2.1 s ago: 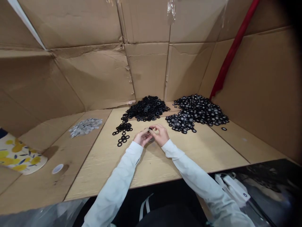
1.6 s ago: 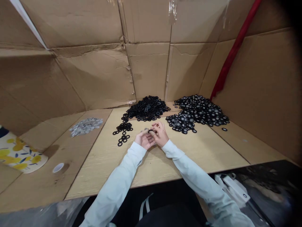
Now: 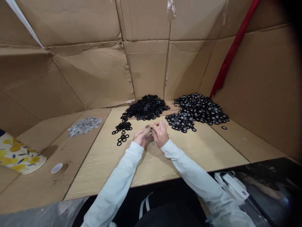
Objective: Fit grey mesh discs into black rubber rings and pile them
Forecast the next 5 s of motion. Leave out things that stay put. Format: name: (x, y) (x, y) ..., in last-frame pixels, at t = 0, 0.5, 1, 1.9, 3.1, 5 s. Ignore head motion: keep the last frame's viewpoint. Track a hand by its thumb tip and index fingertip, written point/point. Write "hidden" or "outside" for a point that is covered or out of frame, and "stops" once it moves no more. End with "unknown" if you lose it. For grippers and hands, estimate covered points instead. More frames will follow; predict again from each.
right hand: (153, 130)/(148, 128) (152, 128)/(151, 130) (150, 130)/(151, 129) (151, 129)/(151, 129) (151, 129)/(150, 128) (151, 136)/(149, 136)

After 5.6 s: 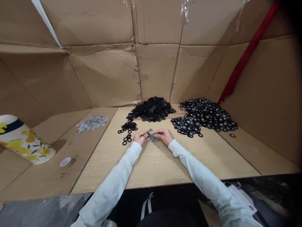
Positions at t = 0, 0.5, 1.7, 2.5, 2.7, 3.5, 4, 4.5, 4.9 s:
black rubber ring: (147, 135) hidden (152, 132) (154, 131) stops
grey mesh disc: (151, 133) (154, 135) (152, 133) (154, 131) (154, 132) (149, 130) (150, 131) (150, 131) (145, 128)
right hand: (154, 135)/(153, 134) (155, 136)/(154, 135) (152, 134)/(152, 134) (155, 132)/(155, 132) (154, 131)/(155, 131) (157, 128)/(157, 130) stops

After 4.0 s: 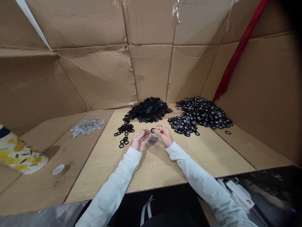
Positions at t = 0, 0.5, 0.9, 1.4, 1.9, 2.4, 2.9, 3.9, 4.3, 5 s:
grey mesh disc: (146, 132) (146, 133) (141, 130) (142, 133) (143, 134) (142, 135) (141, 132) (152, 132) (153, 133) (154, 134)
left hand: (144, 131)/(145, 131) (144, 131)/(146, 131) (138, 133)/(138, 128) (139, 135)/(139, 131) (141, 136)/(139, 133) (141, 136)/(139, 134) (140, 132)/(139, 130) (152, 133)/(152, 133) (153, 135)/(153, 133) (155, 137)/(155, 136)

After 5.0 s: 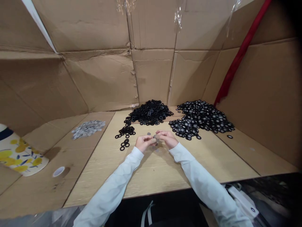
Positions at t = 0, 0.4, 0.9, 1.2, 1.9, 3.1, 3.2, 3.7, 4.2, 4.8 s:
left hand: (157, 140)/(157, 139) (156, 137)/(156, 137) (155, 138)/(153, 133) (157, 139)/(154, 136) (153, 136)/(152, 133) (154, 137)/(153, 135) (155, 138)/(154, 136) (153, 136)/(152, 134) (152, 139)/(153, 135) (154, 137)/(152, 132)

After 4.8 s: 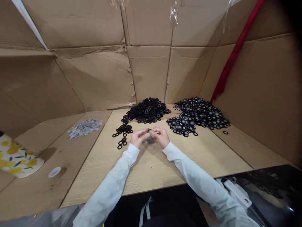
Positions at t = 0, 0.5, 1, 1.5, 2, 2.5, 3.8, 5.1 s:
left hand: (151, 135)/(149, 130) (151, 134)/(149, 131) (150, 133)/(149, 131) (151, 134)/(150, 132) (150, 134)/(150, 132) (151, 134)/(150, 132) (148, 132)/(151, 133) (126, 137)/(128, 136)
right hand: (151, 132)/(151, 133) (152, 133)/(151, 133) (151, 133)/(150, 132) (152, 133)/(151, 133) (152, 133)/(152, 133) (152, 133)/(151, 133) (151, 134)/(150, 133) (160, 134)/(159, 132)

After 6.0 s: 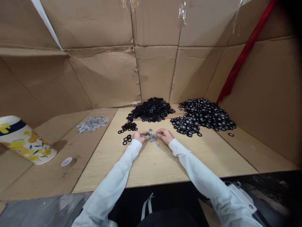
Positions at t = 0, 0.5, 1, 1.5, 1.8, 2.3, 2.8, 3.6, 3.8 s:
black rubber ring: (146, 134) (151, 134) stops

